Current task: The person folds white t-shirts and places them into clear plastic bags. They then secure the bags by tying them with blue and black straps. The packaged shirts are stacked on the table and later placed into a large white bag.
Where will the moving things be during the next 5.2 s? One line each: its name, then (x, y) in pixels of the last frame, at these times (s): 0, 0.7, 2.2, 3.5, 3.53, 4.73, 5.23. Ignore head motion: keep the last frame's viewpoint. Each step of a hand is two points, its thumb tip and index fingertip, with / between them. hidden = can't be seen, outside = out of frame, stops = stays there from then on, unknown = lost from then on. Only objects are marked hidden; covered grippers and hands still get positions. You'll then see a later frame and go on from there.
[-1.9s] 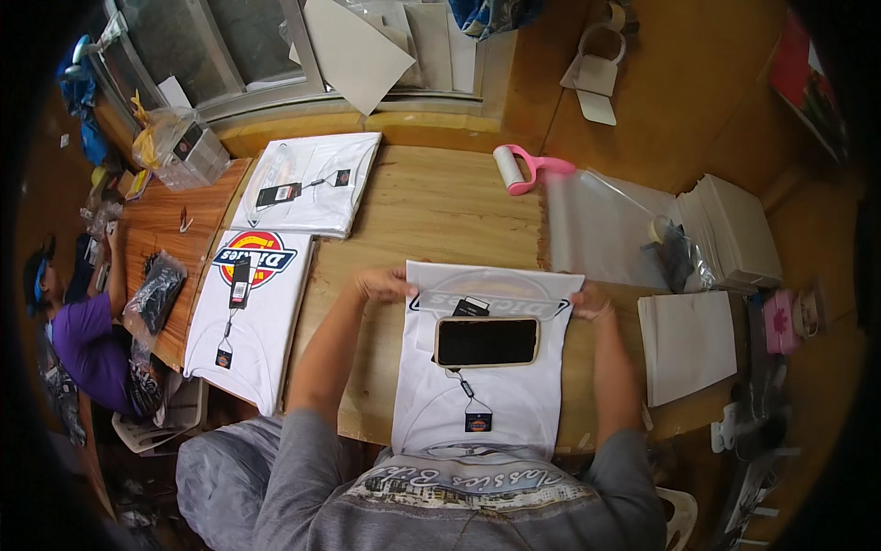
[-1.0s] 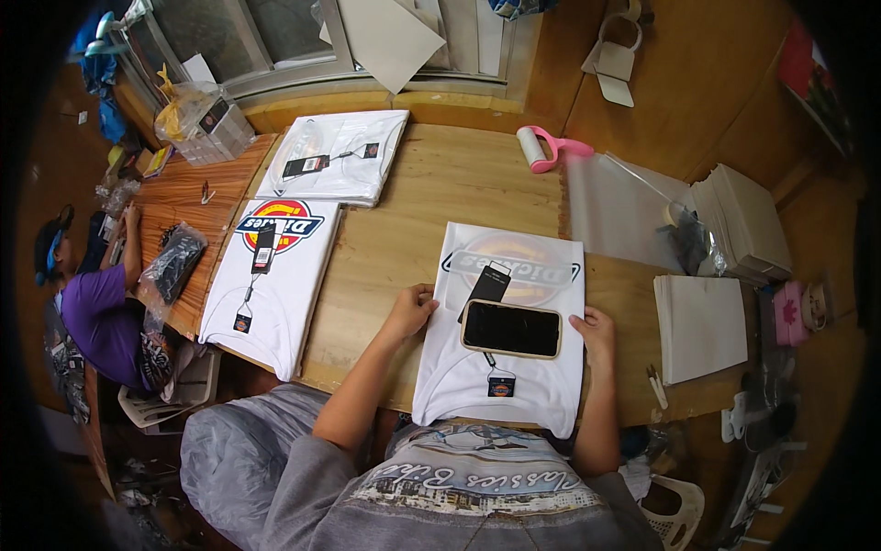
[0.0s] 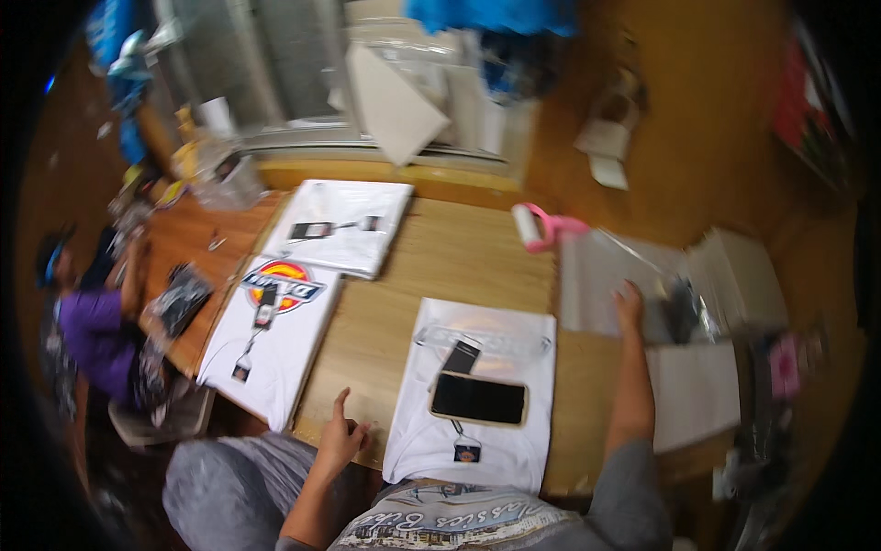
clear plastic bag: (619, 280) (504, 314) (443, 212) (463, 203) (465, 200) (499, 244) (488, 270)
left hand: (365, 426)/(347, 392) (543, 372)/(501, 322) (334, 163)/(335, 106) (405, 162)/(429, 98) (405, 155)/(429, 94) (439, 273)/(441, 274) (430, 312)/(432, 311)
right hand: (616, 292)/(626, 282) (528, 310)/(536, 301) (621, 171)/(602, 151) (641, 210)/(606, 202) (639, 210)/(606, 204) (573, 298)/(581, 286) (572, 336)/(574, 331)

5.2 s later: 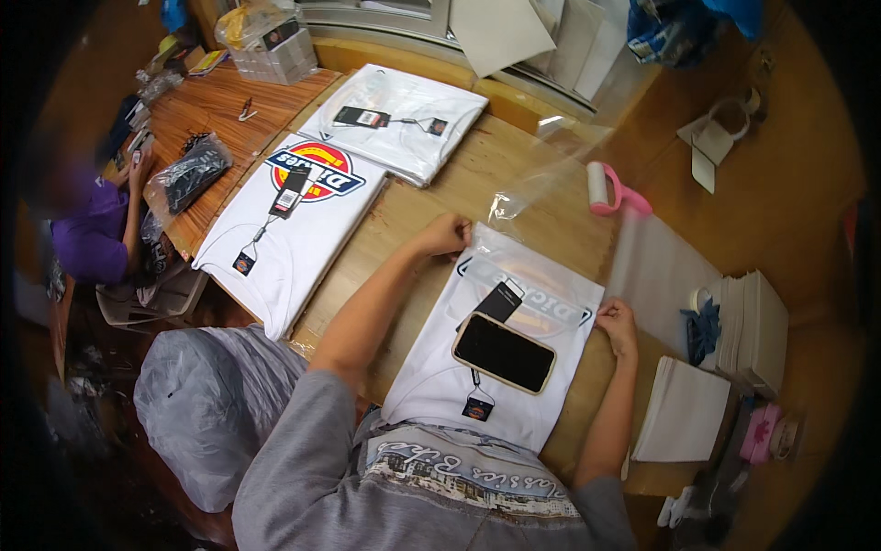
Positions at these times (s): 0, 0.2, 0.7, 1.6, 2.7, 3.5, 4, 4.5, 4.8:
folded white t-shirt with logo and tags: (498, 344) (498, 344) (498, 344) (498, 344) (489, 343) (522, 275) (520, 284) stops
black smartphone in beige case: (504, 353) (504, 353) (594, 355) (627, 385) stops
clear plastic bag: (548, 220) (536, 245) (533, 261) (492, 346) (491, 347) (517, 281) (512, 287) (519, 289) (517, 293)
left hand: (464, 244)/(467, 244) (450, 273)/(454, 271) (457, 272)/(454, 268) (386, 388)/(382, 392) (550, 266)/(555, 234) (438, 351)/(450, 349) (418, 354)/(408, 313) (413, 355)/(407, 322) (409, 353)/(401, 337)
right hand: (598, 314)/(602, 309) (557, 351)/(576, 326) (573, 380)/(603, 352) (535, 446)/(537, 446) (578, 382)/(594, 358) (571, 391)/(566, 381) (424, 364)/(427, 352) (411, 376)/(420, 372) (469, 421)/(476, 419)

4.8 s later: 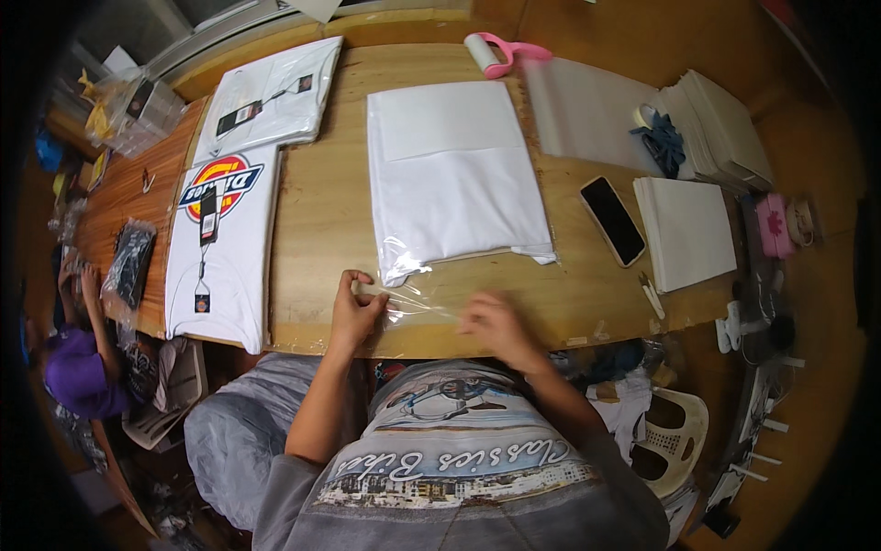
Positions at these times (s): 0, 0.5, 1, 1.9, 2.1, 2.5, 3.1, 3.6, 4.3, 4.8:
folded white t-shirt with logo and tags: (454, 176) (454, 176) (457, 179) (450, 177) (451, 177) (445, 174) (493, 193) (465, 242) (474, 246) (287, 46)
clear plastic bag: (454, 185) (453, 187) (457, 183) (450, 176) (451, 177) (445, 174) (492, 194) (465, 242) (474, 246) (287, 46)
left hand: (383, 294)/(367, 283) (370, 314)/(381, 297) (380, 317)/(382, 307) (371, 247)/(365, 244) (384, 258)/(374, 237) (389, 273)/(391, 236) (336, 159)/(315, 169) (466, 192)/(446, 160) (412, 272)/(391, 261) (259, 129)/(232, 144)
right hand: (474, 330)/(480, 325) (643, 299)/(641, 281) (567, 286)/(559, 281) (555, 220)/(557, 215) (521, 239)/(522, 225) (509, 265)/(532, 226) (655, 150)/(686, 134) (473, 180)/(488, 152) (546, 231)/(556, 205) (556, 162)/(567, 122)

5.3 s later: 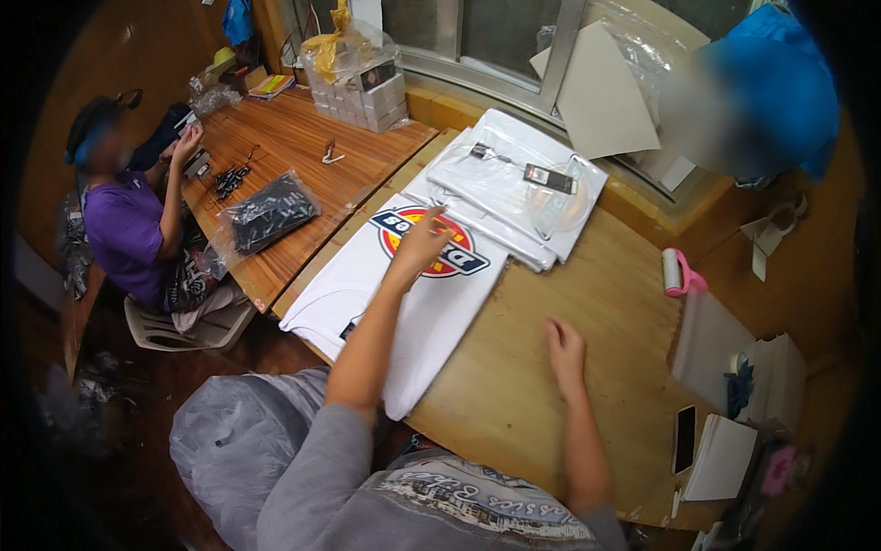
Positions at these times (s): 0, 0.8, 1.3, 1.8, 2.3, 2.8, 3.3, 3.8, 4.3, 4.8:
folded white t-shirt with logo and tags: (406, 296) (398, 297) (398, 301) (609, 380) (598, 414) (585, 413) stops
left hand: (447, 238)/(435, 214) (320, 314)/(297, 302) (316, 310)/(297, 297) (522, 433)/(502, 419) (541, 410)/(530, 400) (561, 376)/(546, 369) (554, 383)/(551, 357) (512, 451)/(510, 426) (606, 401)/(616, 366) (608, 408)/(623, 359)
right hand: (551, 326)/(550, 318) (488, 241)/(491, 236) (396, 374)/(394, 357) (610, 472)/(607, 454) (656, 438)/(663, 429) (650, 411)/(651, 402) (646, 418)/(652, 406) (624, 470)/(643, 454) (701, 442)/(707, 441) (709, 420)/(713, 409)

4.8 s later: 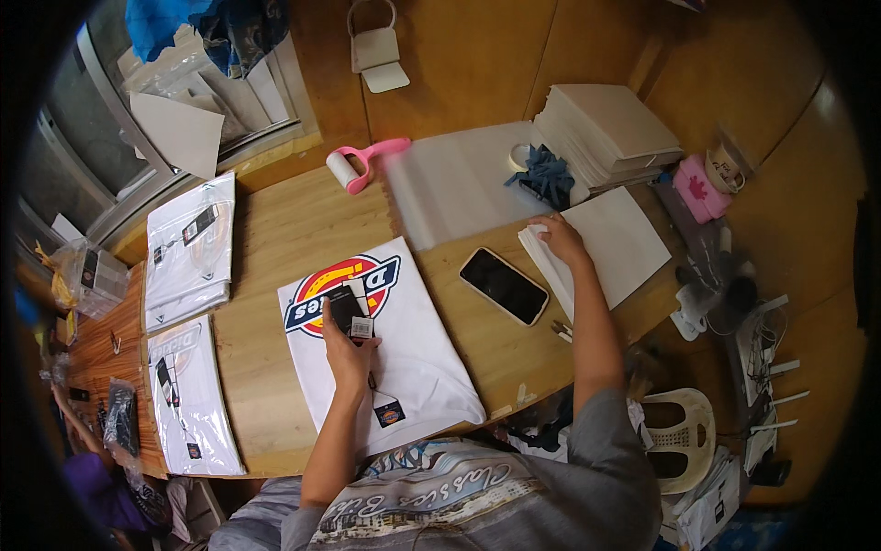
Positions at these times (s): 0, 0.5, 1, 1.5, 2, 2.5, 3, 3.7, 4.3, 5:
black smartphone in beige case: (504, 287) (504, 287) (504, 287) (504, 287) (504, 287) (504, 287) (504, 287) (504, 287) (400, 286) (366, 347)
white tissue paper sheet: (600, 252) (600, 249) (603, 248) (398, 233) (332, 282) (340, 285) (345, 283) (343, 280) (343, 280) (340, 267)
left hand: (375, 341)/(326, 300) (378, 340)/(334, 308) (378, 336)/(347, 315) (373, 383)/(370, 362) (341, 349)/(330, 342) (322, 347)/(307, 327) (320, 346)/(306, 326) (318, 339)/(304, 317) (322, 360)/(303, 317) (332, 283)/(331, 273)
right hand: (541, 234)/(534, 222) (530, 221)/(536, 222) (533, 222)/(538, 220) (354, 324)/(334, 319) (395, 303)/(391, 290) (417, 303)/(430, 292) (413, 298)/(422, 284) (444, 289)/(449, 252) (432, 322)/(412, 266) (363, 276)/(350, 267)

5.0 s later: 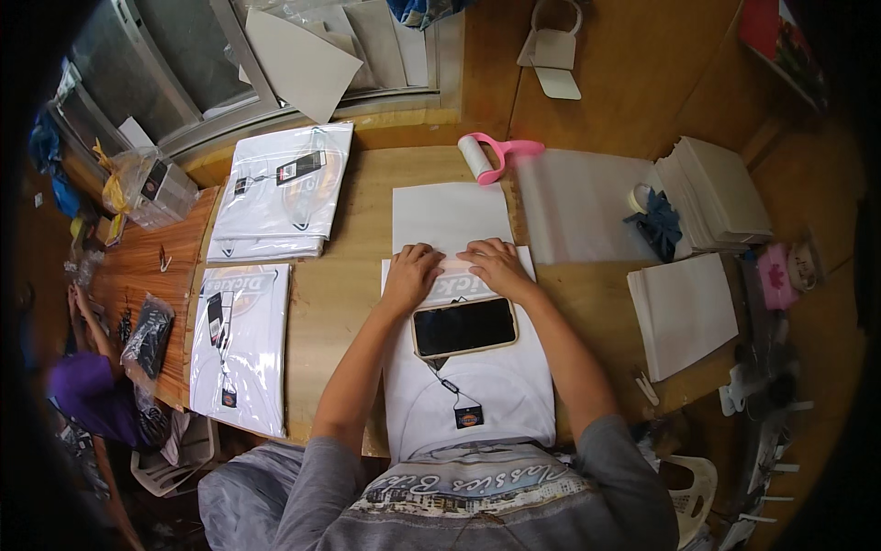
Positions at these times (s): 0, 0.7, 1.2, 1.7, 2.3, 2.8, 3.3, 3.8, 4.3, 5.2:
white tissue paper sheet: (453, 255) (459, 295) (466, 296) (463, 290) stops
clear plastic bag: (585, 207) (585, 207) (585, 207) (585, 207) (585, 207) (582, 207) (592, 206) (518, 289) (445, 235) (423, 203)
left hand: (440, 269)/(441, 258) (374, 305)/(388, 293) (381, 374)/(384, 365) (391, 333)/(391, 329) (386, 429)/(361, 394) (342, 413)/(313, 383) (390, 378)/(385, 348) (501, 235)/(510, 228) (297, 135)/(297, 106) (241, 132)/(299, 40)
right hand: (474, 270)/(463, 257) (541, 269)/(512, 263) (551, 341)/(548, 335) (538, 322)/(537, 309) (542, 407)/(559, 377) (556, 241)/(563, 239) (660, 211)/(656, 209) (546, 267)/(545, 237) (555, 236)/(564, 217) (559, 163)/(521, 153)

